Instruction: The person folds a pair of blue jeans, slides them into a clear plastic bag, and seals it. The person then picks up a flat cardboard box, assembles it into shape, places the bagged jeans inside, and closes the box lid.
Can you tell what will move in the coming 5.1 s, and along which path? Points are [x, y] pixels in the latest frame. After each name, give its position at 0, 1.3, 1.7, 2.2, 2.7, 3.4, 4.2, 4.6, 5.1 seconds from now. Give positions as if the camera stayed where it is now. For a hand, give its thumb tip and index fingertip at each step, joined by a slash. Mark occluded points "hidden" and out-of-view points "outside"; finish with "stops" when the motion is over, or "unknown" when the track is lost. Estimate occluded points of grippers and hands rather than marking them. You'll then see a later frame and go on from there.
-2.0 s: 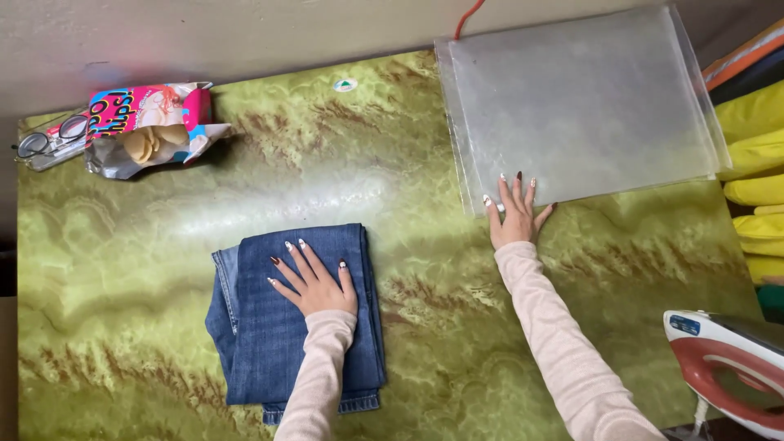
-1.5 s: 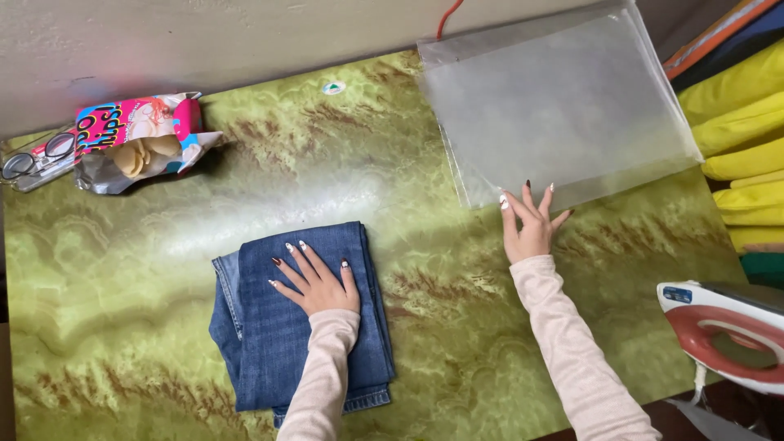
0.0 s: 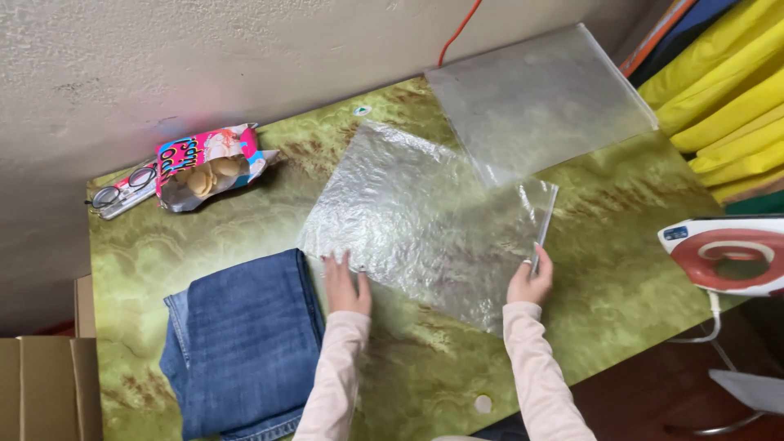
clear plastic zip bag: [429, 224] [579, 179] [540, 175] [534, 153] [548, 160] [539, 167] [555, 171] [557, 169] [530, 181]
left hand: [364, 275]/[347, 251] [498, 234]/[475, 210] [453, 238]/[444, 240] [474, 220]/[458, 223] [472, 219]/[468, 225] [552, 245]/[534, 233] [492, 234]/[489, 219] [480, 231]/[479, 229] [465, 244]/[466, 238]
right hand: [529, 261]/[538, 246] [561, 253]/[562, 256] [533, 253]/[530, 254] [624, 235]/[619, 236] [626, 231]/[611, 235] [597, 232]/[587, 243] [602, 239]/[594, 247] [603, 247]/[681, 224] [570, 276]/[588, 240]

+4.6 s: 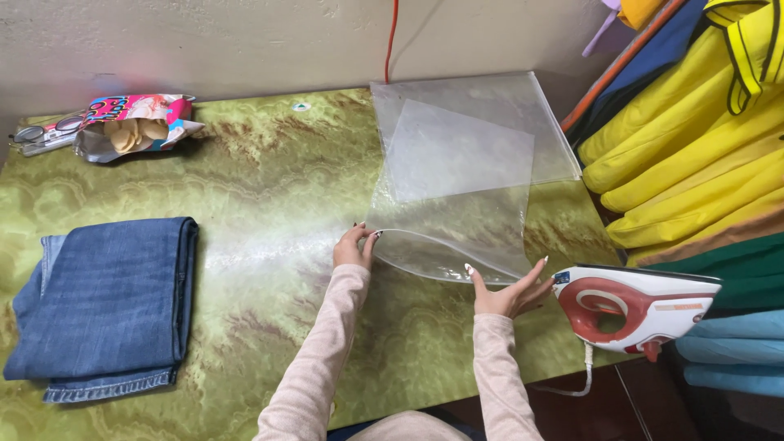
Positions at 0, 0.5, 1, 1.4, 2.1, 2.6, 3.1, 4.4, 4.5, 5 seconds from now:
folded blue jeans: [108, 304] [108, 304] [108, 304] [105, 304] [125, 300] [175, 297] [201, 283] [245, 293] [253, 298] [287, 322]
clear plastic zip bag: [453, 190] [423, 195] [333, 204] [328, 200] [322, 201] [323, 198] [320, 202] [341, 208] [333, 206] [323, 205]
left hand: [376, 237]/[375, 235] [352, 244]/[352, 238] [258, 243]/[257, 233] [112, 270]/[74, 250] [131, 281]/[114, 254] [180, 277]/[169, 250] [206, 265]/[194, 239] [225, 244]/[225, 224] [237, 250]/[240, 229] [276, 265]/[281, 251]
right hand: [472, 269]/[541, 259] [446, 296]/[470, 264] [359, 287]/[356, 261] [305, 287]/[321, 256] [286, 282]/[290, 257] [293, 265]/[298, 251] [282, 286]/[284, 254] [283, 227]/[273, 212] [281, 225]/[271, 212] [272, 220]/[269, 216]

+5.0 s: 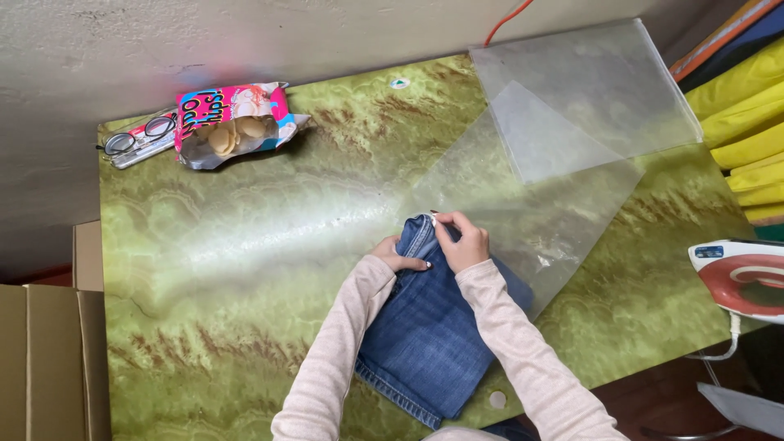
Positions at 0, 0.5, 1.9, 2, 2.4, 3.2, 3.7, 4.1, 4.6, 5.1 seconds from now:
folded blue jeans: [439, 321] [437, 318] [431, 326] [427, 327] [418, 328] [429, 311] [458, 286] [470, 281] [474, 295] [490, 267]
clear plastic zip bag: [521, 211] [517, 205] [519, 252] [519, 252] [519, 252] [533, 244] [548, 217] [566, 216] [561, 218] [566, 198]
left hand: [428, 267]/[419, 249] [416, 243]/[405, 238] [339, 355]/[344, 377] [345, 370]/[352, 405] [327, 358]/[384, 341] [398, 356]/[390, 346] [437, 326]/[428, 319] [436, 295]/[421, 289] [445, 327]/[425, 315] [467, 290]/[449, 283]
right hand: [437, 225]/[436, 221] [436, 268]/[438, 257] [463, 367]/[466, 369] [454, 367]/[454, 371] [442, 364]/[432, 371] [479, 305]/[464, 273] [485, 281]/[470, 255] [485, 264]/[477, 231] [447, 224]/[442, 216] [487, 234]/[471, 214]

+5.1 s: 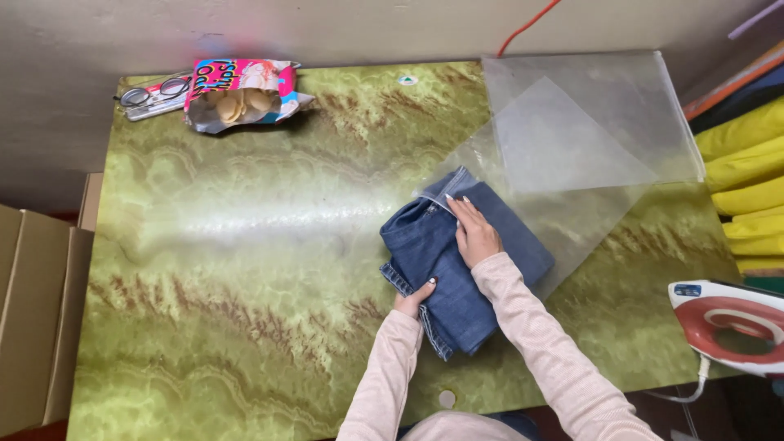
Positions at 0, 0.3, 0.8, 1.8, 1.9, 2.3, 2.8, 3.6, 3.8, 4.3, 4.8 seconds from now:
folded blue jeans: [462, 260] [456, 240] [363, 292] [445, 230] [451, 219] [480, 178] [504, 145] [506, 150] [497, 156] [439, 217] [395, 235]
clear plastic zip bag: [537, 196] [537, 184] [455, 219] [476, 189] [483, 180] [490, 172] [506, 152] [478, 183] [459, 181] [392, 224] [351, 228]
left hand: [436, 279]/[423, 272] [429, 257]/[415, 252] [327, 322]/[317, 310] [416, 262]/[416, 256] [422, 252]/[423, 248] [449, 198]/[458, 200] [475, 167]/[482, 175] [380, 239]/[433, 231] [415, 267]/[428, 269] [299, 284]/[298, 283] [270, 245]/[251, 221]
right hand: [461, 224]/[447, 201] [500, 256]/[490, 224] [387, 294]/[372, 260] [423, 268]/[409, 247] [426, 265]/[413, 244] [480, 199]/[488, 171] [485, 209]/[486, 184] [503, 254]/[503, 255] [474, 256]/[474, 258] [354, 304]/[355, 304] [451, 260]/[439, 259]

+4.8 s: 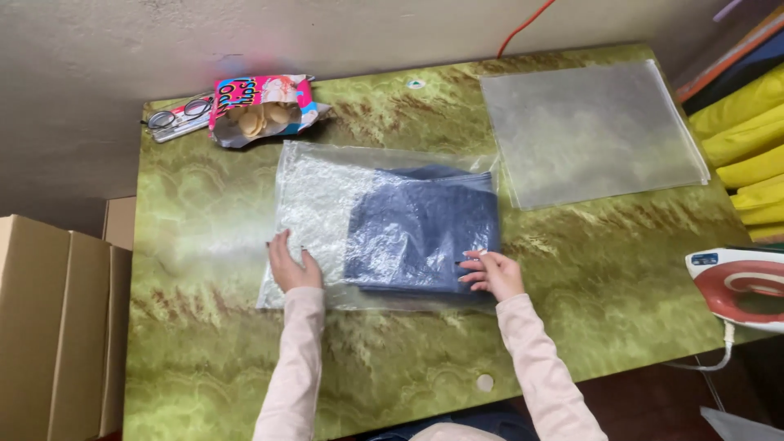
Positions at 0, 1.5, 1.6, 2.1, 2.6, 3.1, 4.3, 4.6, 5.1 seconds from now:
folded blue jeans: [424, 234] [439, 228] [436, 231] [430, 235] [392, 278] [361, 298] [421, 312] [426, 319] [429, 321]
clear plastic zip bag: [385, 229] [408, 219] [403, 225] [389, 231] [358, 259] [338, 265] [418, 278] [421, 283] [423, 283]
left hand: [304, 254]/[286, 231] [427, 230]/[416, 212] [397, 252]/[381, 238] [403, 300]/[403, 307] [339, 334]/[339, 340] [290, 320]/[288, 322] [308, 333]/[310, 327] [311, 286]/[312, 283] [340, 252]/[338, 255]
right hand: [480, 253]/[467, 254] [560, 168]/[570, 148] [543, 166]/[544, 151] [506, 181]/[501, 179] [511, 180]/[501, 185] [444, 261]/[447, 260] [503, 277]/[504, 269] [489, 233]/[490, 230] [488, 225]/[489, 225]

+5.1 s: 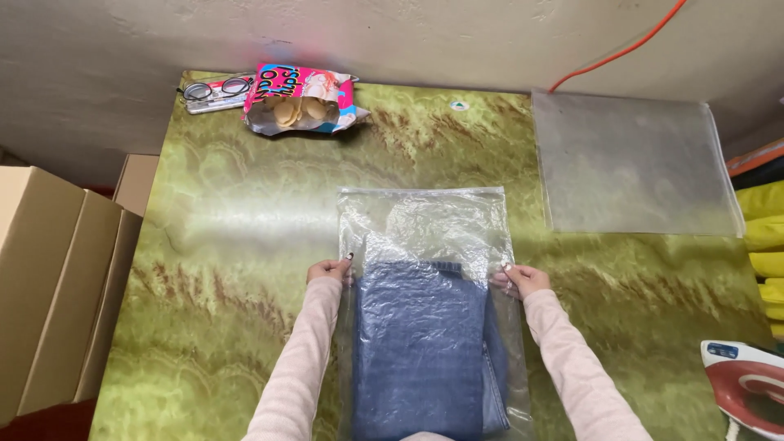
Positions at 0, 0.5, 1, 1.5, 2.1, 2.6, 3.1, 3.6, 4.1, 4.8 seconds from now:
folded blue jeans: [428, 353] [438, 345] [459, 363] [458, 385] [463, 389] [451, 361] [443, 325] [437, 317] stops
clear plastic zip bag: [429, 312] [441, 331] [466, 344] [466, 374] [471, 381] [459, 353] [451, 320] [446, 316] [440, 319] [438, 317]
left hand: [351, 262]/[348, 264] [341, 249]/[336, 253] [318, 315]/[314, 319] [318, 326]/[323, 346] [322, 335]/[312, 352] [368, 372]/[354, 322] [368, 322]/[353, 304] [373, 281]/[359, 285] [348, 287]/[344, 284] [356, 294]/[354, 299]
right hand: [507, 267]/[508, 266] [566, 279]/[561, 277] [622, 354]/[617, 348] [612, 351]/[608, 364] [623, 351]/[627, 358] [620, 338]/[613, 340] [540, 319]/[539, 316] [527, 285]/[521, 290] [537, 286]/[549, 283] [517, 303]/[513, 309]

